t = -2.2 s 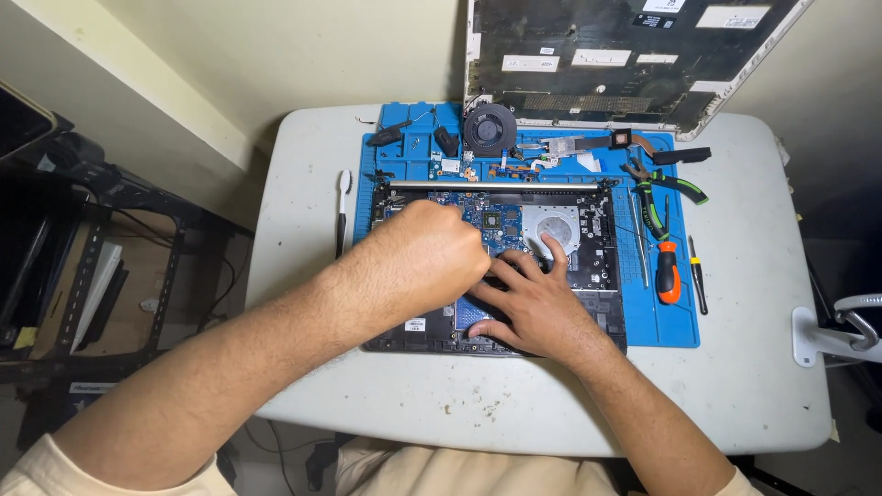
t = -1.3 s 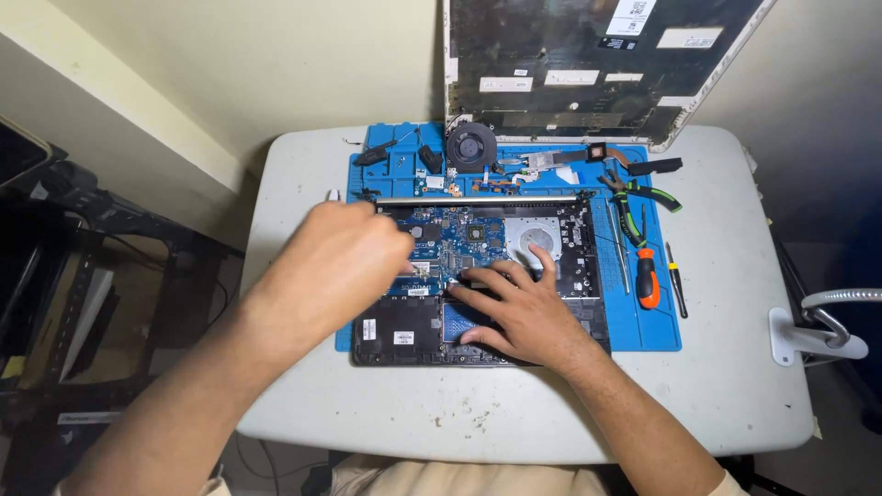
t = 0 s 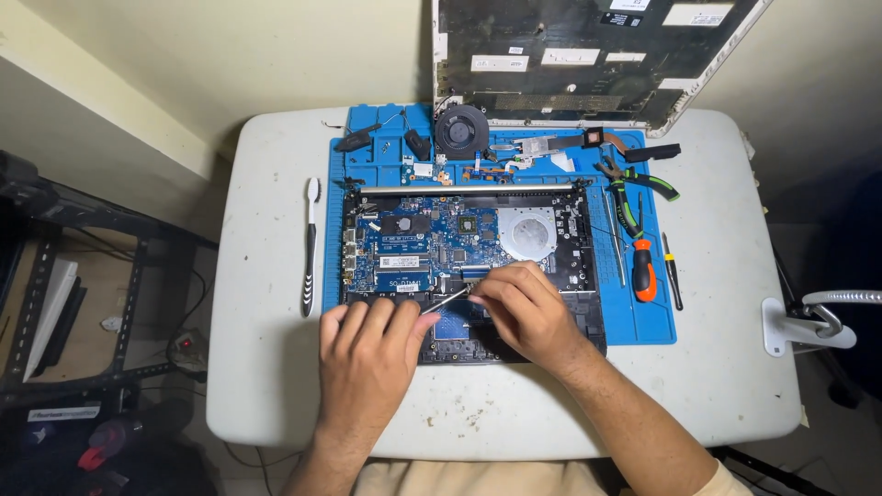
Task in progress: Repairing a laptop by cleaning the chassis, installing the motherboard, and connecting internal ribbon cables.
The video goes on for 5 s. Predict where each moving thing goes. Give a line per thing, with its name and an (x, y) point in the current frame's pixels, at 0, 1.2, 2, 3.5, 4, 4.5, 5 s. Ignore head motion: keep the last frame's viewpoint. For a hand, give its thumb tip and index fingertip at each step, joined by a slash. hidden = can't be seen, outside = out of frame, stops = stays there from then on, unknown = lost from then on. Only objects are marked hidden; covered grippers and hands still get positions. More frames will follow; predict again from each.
long thin screwdriver with a yellowish wrap on its shaft: (441, 303) (449, 307) (451, 312) (444, 309) (436, 302) (433, 300) (304, 273)
left hand: (439, 316)/(409, 323) (446, 323)/(421, 329) (414, 335)/(401, 341) (410, 336)/(399, 319) (404, 327)/(396, 315) (402, 322)/(396, 308) (276, 282)/(270, 280)
right hand: (472, 298)/(479, 290) (490, 286)/(479, 290) (530, 269)/(531, 273) (513, 270)/(514, 276) (509, 270)/(502, 267) (524, 264)/(505, 257) (463, 300)/(460, 269)

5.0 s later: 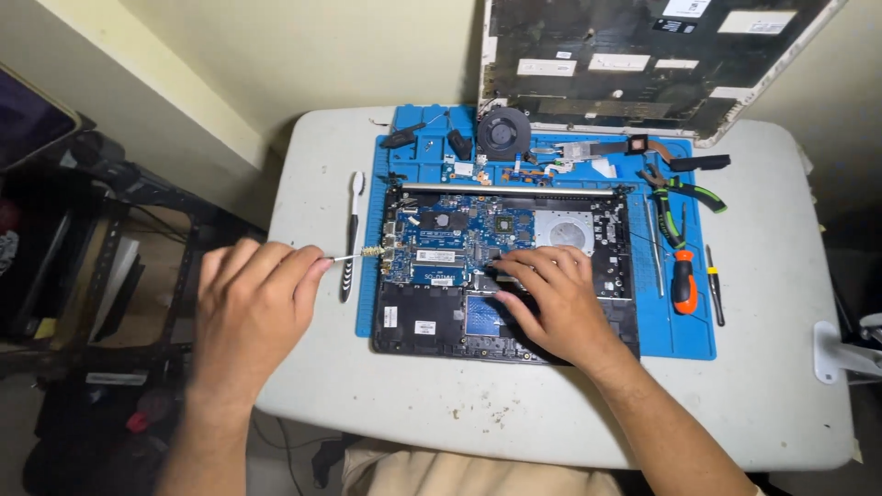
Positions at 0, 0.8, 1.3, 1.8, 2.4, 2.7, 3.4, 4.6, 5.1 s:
long thin screwdriver with a yellowish wrap on its shaft: (350, 256) (356, 238) hidden hidden hidden hidden hidden hidden hidden
left hand: (325, 263)/(320, 260) (332, 221)/(340, 229) (365, 224)/(368, 232) (392, 203)/(378, 217) (389, 200)/(374, 211) (380, 195)/(367, 211) (381, 207)/(372, 214) (386, 209)/(378, 209) (379, 197)/(372, 209)

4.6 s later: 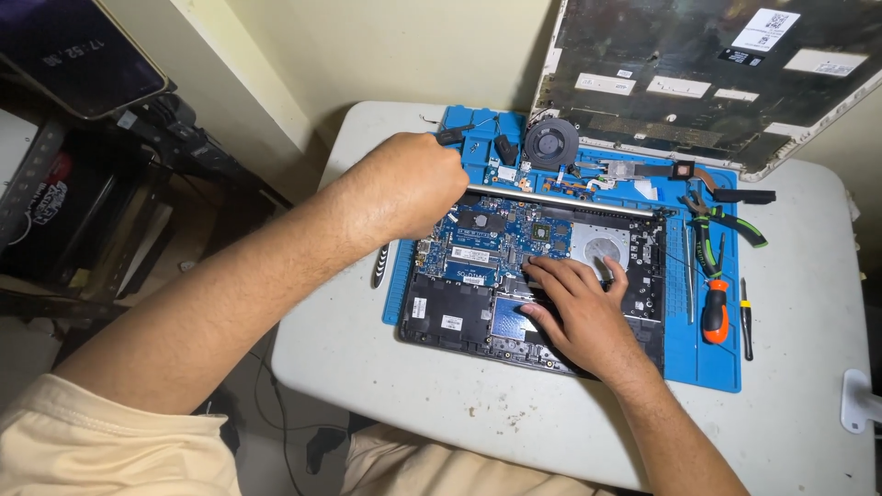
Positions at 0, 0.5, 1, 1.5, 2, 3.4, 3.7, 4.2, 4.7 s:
long thin screwdriver with a yellowish wrap on its shaft: hidden hidden (478, 230) (501, 289) (508, 298) (511, 314) (484, 297) (510, 320) (509, 320)
left hand: (435, 200)/(428, 198) (430, 187)/(422, 198) (445, 243)/(442, 235) (469, 304)/(467, 307) (477, 312)/(473, 320) (507, 325)/(484, 335) (456, 311)/(456, 310) (480, 330)/(477, 330) (479, 329)/(477, 327)
right hand: (524, 307)/(525, 269) (524, 305)/(527, 269) (536, 300)/(544, 264) (538, 305)/(547, 287) (537, 304)/(543, 290) (541, 306)/(534, 308) (606, 284)/(599, 283) (589, 287)/(584, 287) (588, 285)/(584, 284)

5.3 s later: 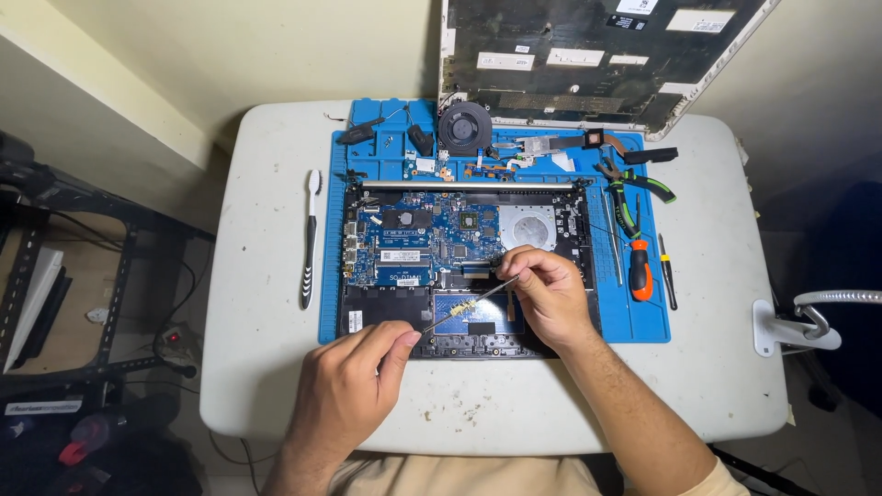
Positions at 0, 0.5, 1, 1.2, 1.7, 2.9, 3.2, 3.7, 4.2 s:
long thin screwdriver with a yellowish wrap on its shaft: (441, 321) (439, 320) (423, 312) (424, 308) (429, 305) (285, 208) (290, 217) (276, 226) (291, 215)
left hand: (409, 339)/(410, 338) (409, 339)/(408, 336) (396, 334)/(387, 323) (398, 331)/(390, 316) (407, 328)/(396, 313) (257, 216)/(261, 205) (265, 223)/(268, 214) (251, 236)/(252, 223) (266, 221)/(269, 211)
right hand: (513, 270)/(510, 272) (510, 270)/(507, 272) (493, 278)/(487, 275) (497, 273)/(488, 270) (501, 270)/(495, 265) (470, 288)/(473, 266) (421, 231)/(417, 219) (363, 209)/(361, 201) (377, 194)/(377, 192)

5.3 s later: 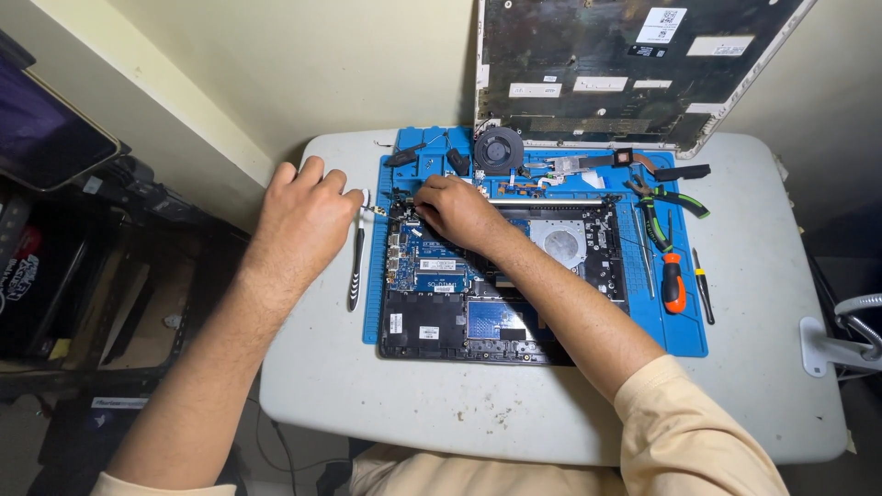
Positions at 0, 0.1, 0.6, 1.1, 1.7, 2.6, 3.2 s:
long thin screwdriver with a yellowish wrap on its shaft: (368, 208) (370, 208) (389, 203) (391, 206) (397, 209) hidden hidden
left hand: (339, 196)/(345, 210) (343, 197)/(346, 210) (371, 180)/(359, 192) (384, 207)/(369, 183) (398, 191)/(372, 181) (383, 181)/(379, 185) (357, 176)/(359, 195)

